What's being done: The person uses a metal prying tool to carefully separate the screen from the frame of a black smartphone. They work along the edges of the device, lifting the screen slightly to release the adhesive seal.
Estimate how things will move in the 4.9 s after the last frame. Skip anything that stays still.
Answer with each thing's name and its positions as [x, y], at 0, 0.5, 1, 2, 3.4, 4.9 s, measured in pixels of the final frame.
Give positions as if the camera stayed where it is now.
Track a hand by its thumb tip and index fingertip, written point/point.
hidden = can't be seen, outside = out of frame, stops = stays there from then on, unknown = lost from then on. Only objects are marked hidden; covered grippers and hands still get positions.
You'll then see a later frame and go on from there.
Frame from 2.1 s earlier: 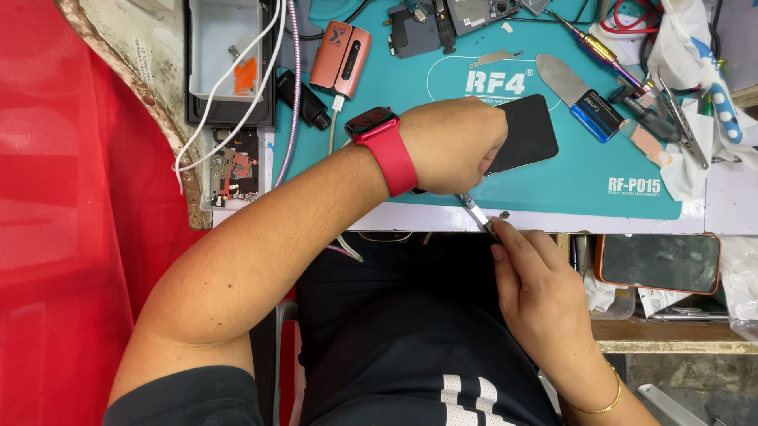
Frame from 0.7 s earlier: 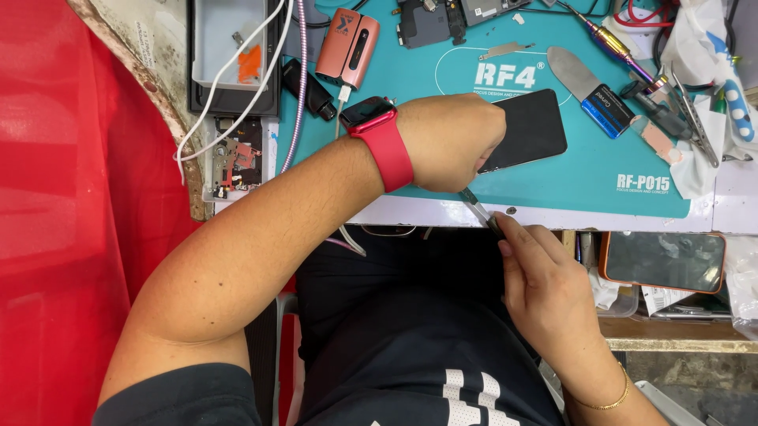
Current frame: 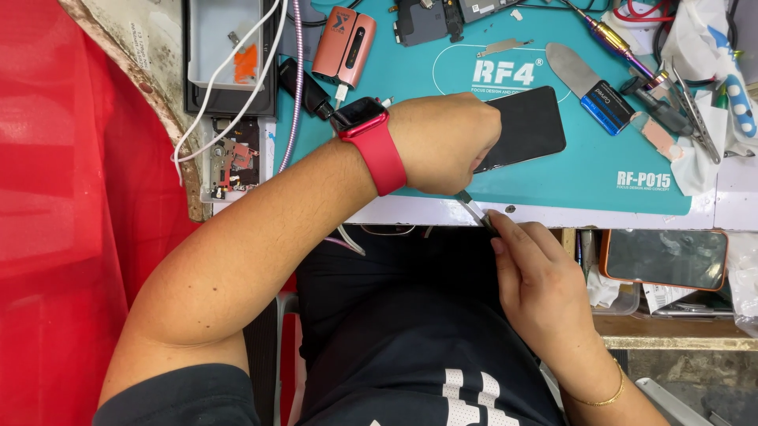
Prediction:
metal prying tool with dark handle: [494, 230] [489, 229] [509, 216] [632, 177] [637, 169] [637, 169]
left hand: [447, 157]/[454, 177] [441, 155]/[447, 174] [448, 158]/[451, 174] [453, 166]/[454, 157] [436, 188]/[449, 171] [452, 163]/[448, 173]
right hand: [502, 243]/[494, 213] [498, 245]/[488, 213] [527, 229]/[508, 205] [658, 187]/[641, 165] [455, 181]/[454, 163] [440, 215]/[451, 207]

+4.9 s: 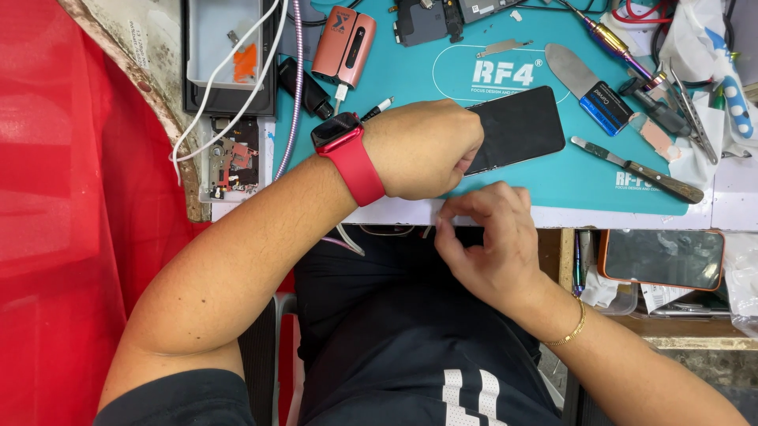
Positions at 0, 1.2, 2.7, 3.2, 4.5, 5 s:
metal prying tool with dark handle: [636, 169] [522, 234] [481, 229] stops
left hand: [452, 163]/[449, 173] [456, 170]/[446, 182] [457, 160]/[448, 164] [456, 157]/[447, 161] [425, 158]/[430, 171] [436, 162]/[430, 170]
right hand: [441, 214]/[451, 206] [532, 255]/[527, 228] [492, 249]/[484, 216] stops

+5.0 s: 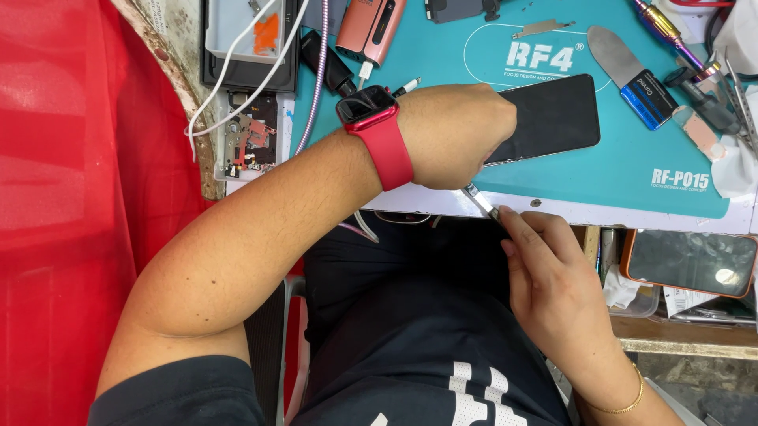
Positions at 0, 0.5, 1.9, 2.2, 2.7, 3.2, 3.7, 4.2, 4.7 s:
black smartphone: [518, 121] [518, 121] [515, 122] [514, 126] [512, 147] [504, 145] stops
metal prying tool with dark handle: [502, 221] [505, 222] [507, 225] [615, 204] [599, 176] [636, 102] [647, 98] [649, 101] [648, 107]
pink metallic power device: [371, 25] [371, 25] [371, 25] [371, 25] [371, 25] [371, 25] [369, 42] [375, 48] [230, 152]
short white cable with black-taped tip: [366, 230] [366, 230] [366, 230] [366, 230] [366, 230] [366, 230] [351, 228] [359, 238] [343, 259]
left hand: [462, 149]/[456, 156] [446, 147]/[450, 156] [459, 149]/[452, 162] [463, 125]/[481, 98] [508, 236]/[503, 194] [450, 162]/[453, 139] [323, 140]/[341, 132] [384, 69]/[381, 18] [254, 164]/[194, 131]
right hand: [512, 244]/[505, 206] [518, 239]/[509, 205] [521, 245]/[514, 212] [594, 228]/[570, 194] [585, 207]/[548, 171] [619, 133]/[592, 118] [634, 136]/[604, 119] [635, 139]/[605, 120] [633, 144]/[602, 120]

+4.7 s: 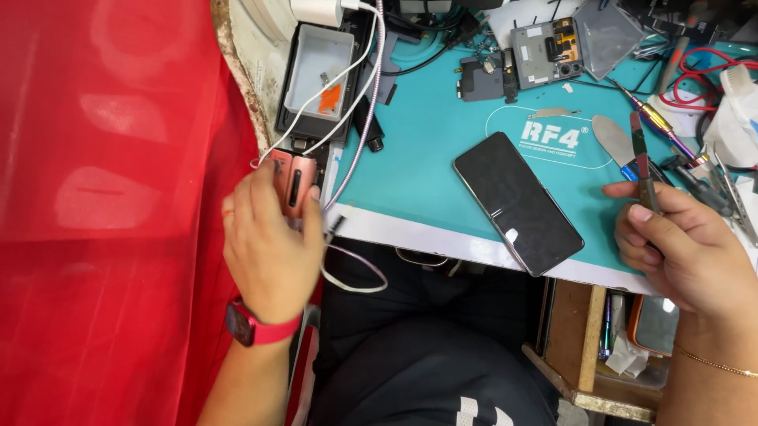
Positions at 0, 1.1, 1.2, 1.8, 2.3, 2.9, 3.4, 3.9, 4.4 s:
black smartphone: [518, 204] [518, 204] [518, 204] [499, 200] [491, 201] stops
metal prying tool with dark handle: [646, 183] [662, 186] [665, 193] [651, 266] [585, 244] [576, 250] stops
pink metallic power device: [289, 183] [300, 164] stops
short white cable with black-taped tip: [367, 284] [325, 236] stops
left hand: [309, 194]/[270, 164] [358, 194]/[326, 162] [446, 236]/[433, 195] [551, 253]/[551, 180] [545, 239]/[546, 178] [541, 240]/[549, 168] [544, 239]/[546, 169] [544, 241]/[558, 169] [542, 241]/[559, 170]
right hand: [633, 214]/[606, 190] [686, 193]/[636, 173] [668, 197]/[641, 188] [650, 256]/[632, 262] [582, 235]/[575, 240] [575, 238]/[572, 250] [574, 242]/[571, 253] [573, 244]/[571, 256] [571, 238]/[571, 252]

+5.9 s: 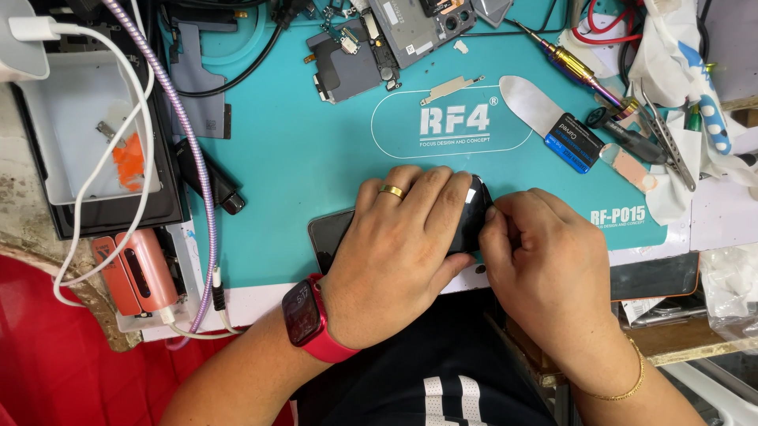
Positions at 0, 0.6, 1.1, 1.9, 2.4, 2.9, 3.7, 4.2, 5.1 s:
metal prying tool with dark handle: hidden hidden [495, 219] [494, 207] [491, 205] [493, 205] [496, 218] [498, 228] [502, 253]
right hand: [497, 215]/[498, 225] [496, 208]/[498, 221] [502, 221]/[502, 232] [502, 210]/[512, 233] [500, 211]/[508, 232] [501, 210]/[508, 231] [505, 225]/[510, 243] [506, 235]/[513, 255] [509, 261]/[517, 278]

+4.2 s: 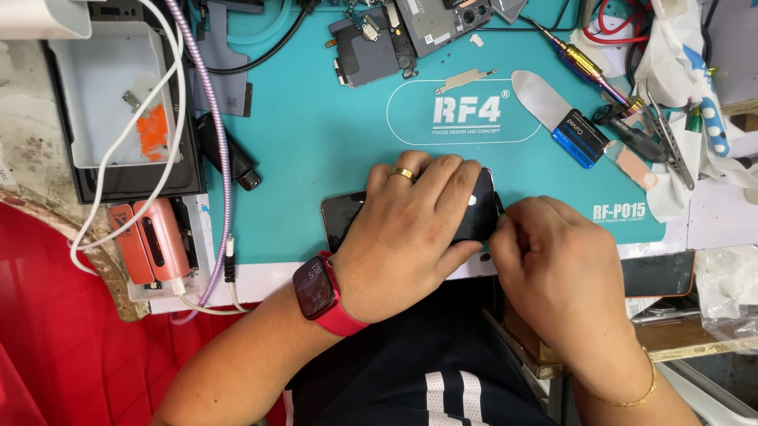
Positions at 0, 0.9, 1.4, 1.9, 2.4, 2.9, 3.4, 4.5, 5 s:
black smartphone: [411, 215] [410, 215] [410, 215] [409, 214] [409, 214] [410, 215] [412, 223] [400, 210] [392, 200]
metal prying tool with dark handle: [503, 215] [507, 241] [507, 246] [505, 242] [505, 242] [503, 230] [594, 284] [448, 398] [550, 234]
left hand: [480, 249]/[474, 172] [478, 248]/[474, 172] [479, 249]/[475, 173] [477, 249]/[474, 174] [479, 248]/[474, 173] [478, 251]/[474, 177] [485, 268]/[471, 169] [407, 191]/[413, 179] [418, 186]/[437, 215]
right hand: [511, 222]/[517, 242] [513, 248]/[520, 266] [514, 255]/[518, 267] [511, 249]/[515, 261] [511, 248]/[516, 261] [508, 237]/[513, 249] [594, 232]/[569, 230] [448, 421]/[424, 416] [561, 247]/[545, 226]

